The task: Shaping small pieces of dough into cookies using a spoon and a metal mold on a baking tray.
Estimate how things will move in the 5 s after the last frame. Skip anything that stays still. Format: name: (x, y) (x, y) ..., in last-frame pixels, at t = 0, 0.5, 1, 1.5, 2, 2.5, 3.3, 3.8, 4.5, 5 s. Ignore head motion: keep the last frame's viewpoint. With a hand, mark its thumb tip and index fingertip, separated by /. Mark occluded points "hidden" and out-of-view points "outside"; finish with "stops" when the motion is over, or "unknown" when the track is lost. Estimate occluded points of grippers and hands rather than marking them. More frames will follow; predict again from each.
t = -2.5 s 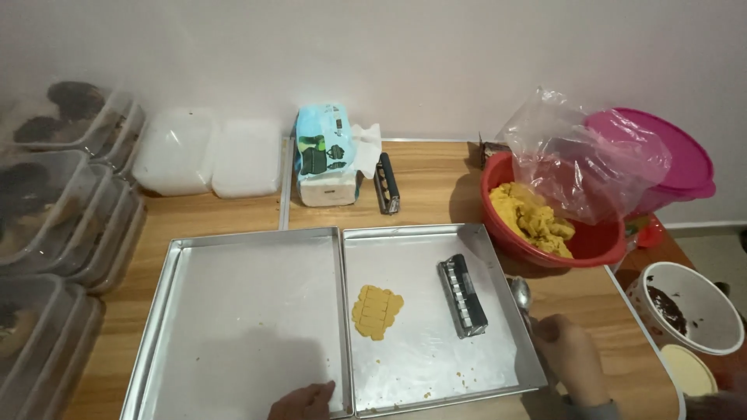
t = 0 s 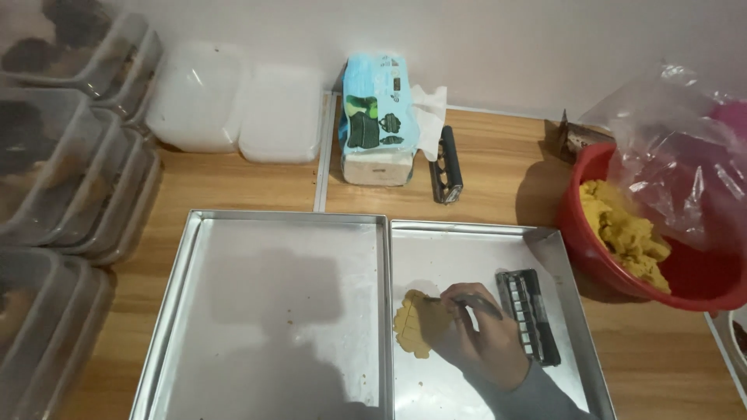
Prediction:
metal spoon: (469, 306) (459, 310) (467, 297) (458, 294) (480, 290) (475, 292) (514, 291) (505, 288) (494, 289) (489, 293)
right hand: (455, 304)/(446, 300) (446, 312)/(443, 305) (463, 301)/(456, 296) (443, 302)/(437, 296) (469, 299)/(465, 291) (461, 302)/(460, 293) (502, 297)/(499, 292) (486, 290)/(494, 291) (472, 293)/(479, 293) (468, 295)/(475, 294)

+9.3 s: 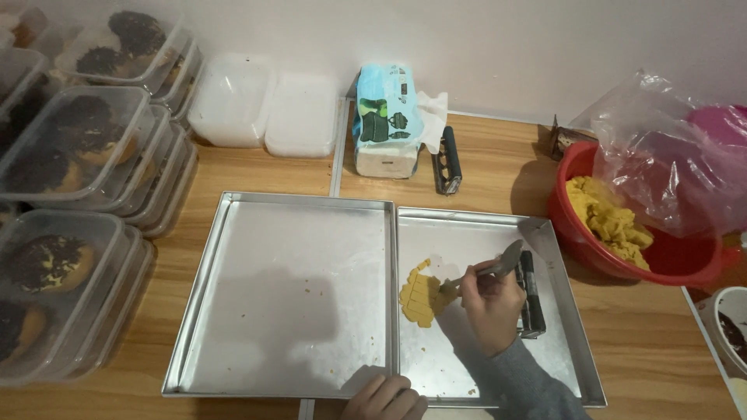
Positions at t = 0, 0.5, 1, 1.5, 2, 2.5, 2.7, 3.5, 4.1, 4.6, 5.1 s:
metal spoon: (488, 271) (487, 272) (487, 275) (489, 279) (488, 279) (489, 283) (490, 283) (491, 288) (474, 305) (472, 310) (466, 317)
right hand: (470, 270)/(475, 270) (469, 271)/(474, 273) (469, 276)/(474, 277) (474, 280)/(477, 279) (472, 280)/(474, 282) (467, 286)/(470, 288) (468, 288)/(473, 288) (473, 289)/(474, 288) (452, 310)/(454, 307) (456, 313)/(453, 309) (452, 319)/(446, 315)

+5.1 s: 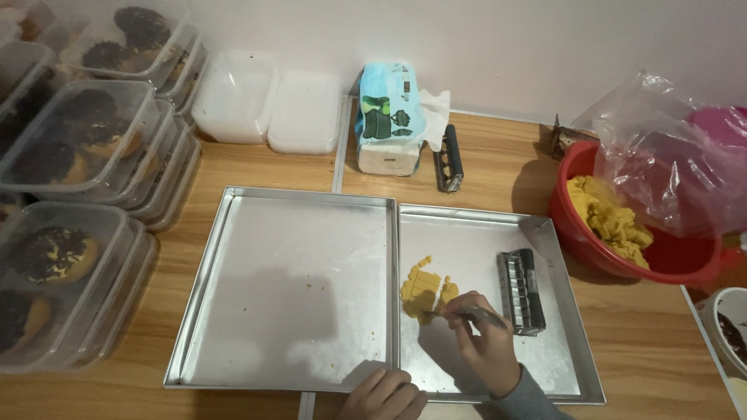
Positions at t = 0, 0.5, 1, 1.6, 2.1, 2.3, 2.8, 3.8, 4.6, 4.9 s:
metal spoon: (466, 314) (464, 315) (467, 314) (453, 315) (451, 313) (459, 317) (458, 317) (455, 308) (487, 272) (492, 253)
right hand: (452, 315)/(447, 311) (453, 317)/(448, 311) (457, 318)/(454, 311) (443, 317)/(434, 311) (438, 314)/(428, 311) (442, 318)/(437, 315) (441, 320)/(434, 316) (440, 314)/(434, 308) (493, 272)/(479, 278) (478, 254)/(481, 253)

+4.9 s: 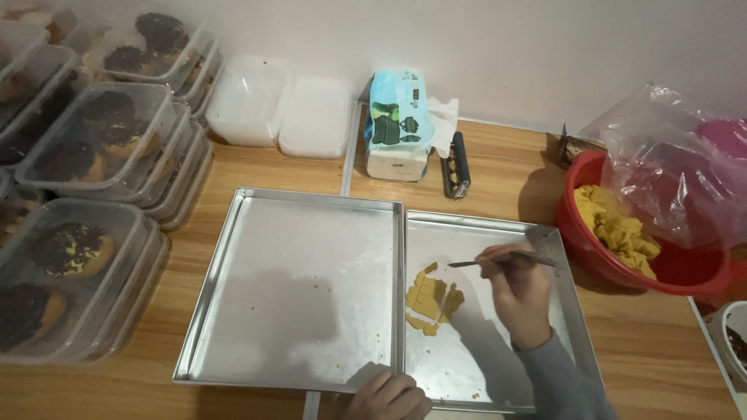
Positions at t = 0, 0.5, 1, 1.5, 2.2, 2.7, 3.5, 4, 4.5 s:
metal spoon: (500, 260) (469, 249) (459, 252) (455, 252) (455, 256) (455, 258) (452, 264) stops
right hand: (485, 261)/(488, 260) (456, 253)/(454, 257) (443, 257)/(444, 260) (441, 260)/(440, 261) (442, 262)/(439, 262) (440, 265)/(438, 264) (438, 270)/(434, 272) (438, 274)/(437, 273) (438, 278)/(435, 279)

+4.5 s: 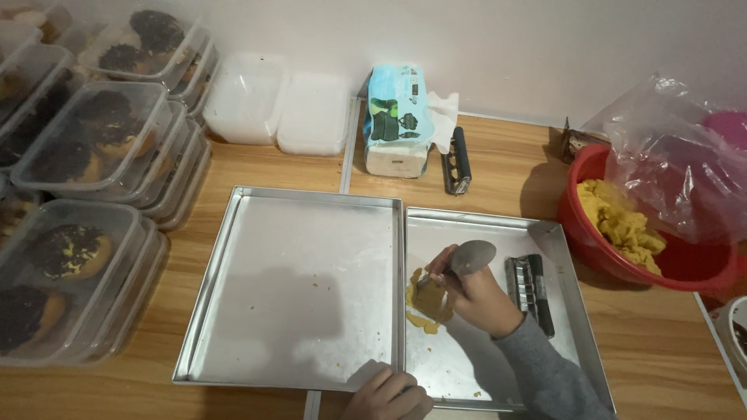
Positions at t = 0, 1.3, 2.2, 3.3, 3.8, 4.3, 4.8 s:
metal spoon: (453, 267) (459, 288) (453, 290) (448, 287) (449, 288) (454, 293) (464, 292)
left hand: (427, 397)/(422, 407) (437, 408)/(421, 411) (427, 397)/(419, 410) (425, 395)/(419, 408) (424, 395)/(420, 410) (423, 393)/(418, 409) (442, 418)/(423, 418)
right hand: (438, 276)/(435, 277) (438, 293)/(438, 296) (438, 299)/(440, 296) (433, 294)/(435, 292) (434, 298)/(438, 296) (438, 300)/(442, 299) (451, 301)/(450, 296)

